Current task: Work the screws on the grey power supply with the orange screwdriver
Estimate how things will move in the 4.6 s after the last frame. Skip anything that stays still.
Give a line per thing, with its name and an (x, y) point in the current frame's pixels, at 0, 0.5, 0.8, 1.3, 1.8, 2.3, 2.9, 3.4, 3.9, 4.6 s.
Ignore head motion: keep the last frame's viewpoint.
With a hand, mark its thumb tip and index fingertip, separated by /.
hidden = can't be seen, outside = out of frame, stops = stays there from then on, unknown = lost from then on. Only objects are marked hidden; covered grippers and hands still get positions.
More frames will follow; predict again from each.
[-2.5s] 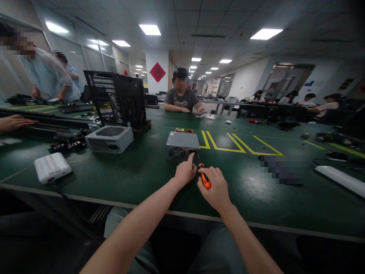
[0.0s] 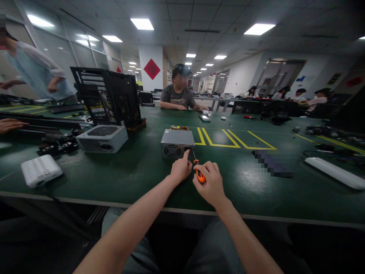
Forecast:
left hand: (178, 168)/(177, 154) (178, 167)/(179, 154) (177, 166)/(179, 154) (177, 166)/(179, 154) (176, 159)/(178, 149) (177, 156)/(178, 147) (177, 155)/(177, 148) stops

